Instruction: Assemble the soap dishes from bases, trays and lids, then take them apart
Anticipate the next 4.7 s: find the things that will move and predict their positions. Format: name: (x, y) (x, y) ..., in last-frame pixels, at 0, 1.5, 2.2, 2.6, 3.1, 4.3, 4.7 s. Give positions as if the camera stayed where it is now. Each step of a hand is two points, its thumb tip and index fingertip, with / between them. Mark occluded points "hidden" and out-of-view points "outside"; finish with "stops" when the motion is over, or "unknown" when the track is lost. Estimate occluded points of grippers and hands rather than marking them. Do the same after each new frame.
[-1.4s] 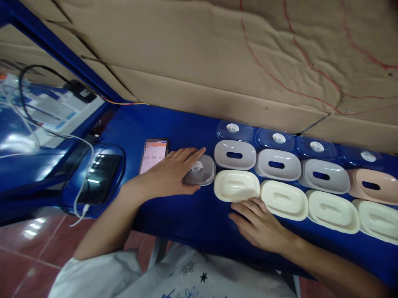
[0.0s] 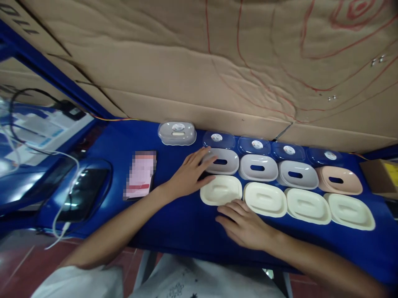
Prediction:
clear soap dish lid with sticker: (219, 141) (219, 141) (219, 141) (219, 141) (221, 142) (219, 183) (218, 182)
gray slotted soap tray: (221, 161) (222, 185) (219, 183) stops
cream soap dish base: (221, 190) (221, 187) (218, 184) (218, 182) (218, 183) hidden hidden
left hand: (213, 177)/(218, 159) (213, 203)/(216, 201) (212, 201)/(221, 174) (214, 201)/(220, 175) (217, 153)/(218, 132) (222, 202)/(217, 174) (218, 198)/(216, 173)
right hand: (225, 225)/(217, 220) (231, 212)/(222, 203) (230, 213)/(218, 200) (230, 213)/(218, 201) (230, 225)/(212, 219) (234, 214)/(224, 207) (230, 210)/(223, 201)

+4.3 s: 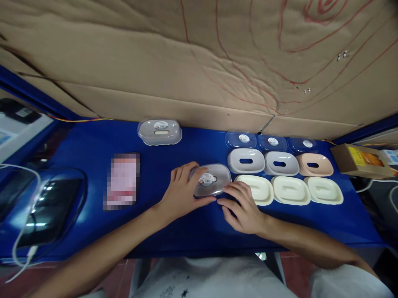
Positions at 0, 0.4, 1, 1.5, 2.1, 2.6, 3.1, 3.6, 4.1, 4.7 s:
clear soap dish lid with sticker: (210, 179) (209, 178) (202, 160) (200, 136) stops
gray slotted soap tray: (211, 182) (210, 181) (202, 162) (201, 139) stops
gray slotted soap tray: (246, 161) (246, 161) (246, 161) (246, 161) (246, 161) (247, 162) (236, 175) (228, 183) stops
cream soap dish base: (255, 190) (255, 190) (255, 190) (255, 190) (247, 195) (228, 191) (224, 188) (227, 184) stops
left hand: (215, 197)/(207, 171) (210, 193)/(206, 169) (200, 173)/(199, 155) (199, 149)/(203, 136) (227, 211)/(232, 204) (215, 204)/(223, 181) (217, 199)/(217, 166) (218, 205)/(220, 172) (217, 201)/(221, 175) (216, 201)/(221, 173)
right hand: (227, 207)/(216, 202) (223, 204)/(215, 196) (222, 207)/(214, 198) (222, 208)/(213, 198) (224, 229)/(221, 230) (251, 176)/(245, 168) (242, 193)/(233, 185) (234, 199)/(225, 193) (231, 202)/(222, 195) (230, 201)/(221, 194)

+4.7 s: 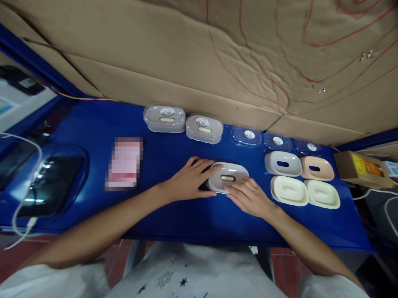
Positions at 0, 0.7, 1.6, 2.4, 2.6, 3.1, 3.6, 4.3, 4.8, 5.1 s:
clear soap dish lid with sticker: (246, 137) (246, 137) (243, 151) (229, 176) (228, 178) (227, 180) (225, 181) (224, 180) (222, 176) (227, 163)
gray slotted soap tray: (228, 178) (228, 177) (228, 184) (228, 180) (228, 180) (227, 182) (225, 184) (224, 182) (222, 178) (227, 166)
left hand: (216, 193)/(223, 167) (215, 192)/(224, 176) (213, 197)/(222, 178) (215, 193)/(227, 165) (215, 194)/(227, 166) (214, 195)/(227, 168) (216, 197)/(229, 168) (213, 193)/(226, 167) (213, 190)/(225, 164) (216, 183)/(224, 162)
right hand: (230, 195)/(222, 187) (230, 197)/(222, 187) (241, 163)/(242, 151) (237, 193)/(233, 184) (235, 196)/(230, 188) (234, 198)/(228, 188) (230, 199)/(225, 191) (228, 198)/(223, 190) (227, 193)/(220, 182) (243, 177)/(232, 173)

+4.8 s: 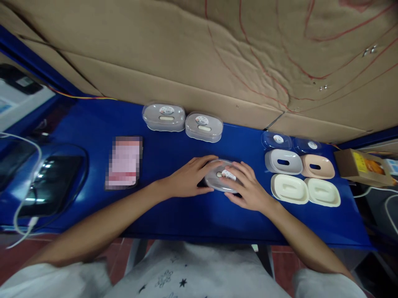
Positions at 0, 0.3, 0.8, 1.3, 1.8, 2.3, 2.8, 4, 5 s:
clear soap dish lid with sticker: (223, 175) (227, 162) (241, 148) (243, 140) (241, 132) stops
gray slotted soap tray: (223, 177) (227, 165) (241, 151) (242, 143) (240, 135) stops
gray slotted soap tray: (284, 162) (284, 162) (284, 162) (280, 162) (275, 160) (226, 161) (213, 160) (222, 170) (229, 191)
cream soap dish base: (290, 189) (290, 189) (290, 189) (290, 189) (290, 189) (309, 194) (248, 187) (220, 209) (229, 195)
left hand: (213, 189)/(225, 163) (216, 182)/(224, 161) (229, 160)/(234, 144) (244, 156)/(252, 138) (244, 144)/(255, 131) (234, 174)/(238, 155) (217, 166)/(216, 159) (217, 185)/(216, 180) (215, 206)/(229, 188)
right hand: (227, 192)/(220, 181) (243, 176)/(232, 172) (249, 176)/(242, 170) (285, 156)/(280, 151) (274, 158)/(272, 155) (264, 175)/(256, 165) (262, 214)/(246, 196) (234, 194)/(243, 161) (239, 208)/(232, 177)

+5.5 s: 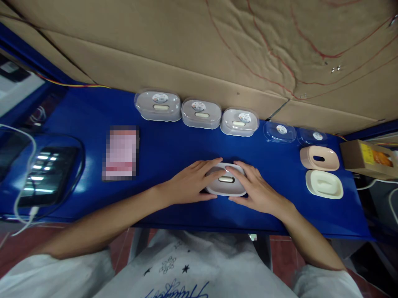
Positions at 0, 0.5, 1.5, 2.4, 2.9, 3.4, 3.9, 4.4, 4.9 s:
clear soap dish lid with sticker: (279, 132) (279, 132) (263, 152) (229, 174) (227, 173) (225, 170) stops
gray slotted soap tray: (226, 179) (223, 173) (227, 172) (229, 177) (227, 175) (226, 172) stops
left hand: (216, 195)/(226, 172) (217, 190)/(225, 169) (210, 182)/(221, 173) (216, 189)/(228, 164) (215, 187)/(226, 163) (215, 184)/(228, 160) (217, 190)/(226, 159) stops
right hand: (232, 196)/(227, 168) (229, 191)/(223, 167) (259, 164)/(265, 140) (229, 194)/(229, 165) (229, 193)/(226, 164) (227, 190)/(226, 163) (226, 190)/(224, 163) stops

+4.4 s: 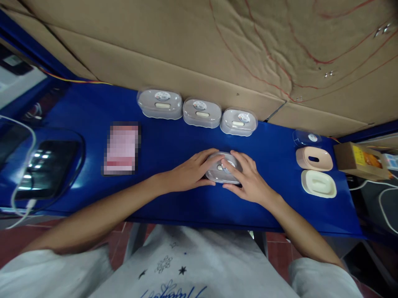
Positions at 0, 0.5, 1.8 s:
clear soap dish lid with sticker: (224, 166) (223, 165) (244, 162)
gray slotted soap tray: (223, 169) (222, 168) (244, 165)
right hand: (224, 185)/(221, 160) (223, 184)/(222, 158) (247, 178)/(245, 156)

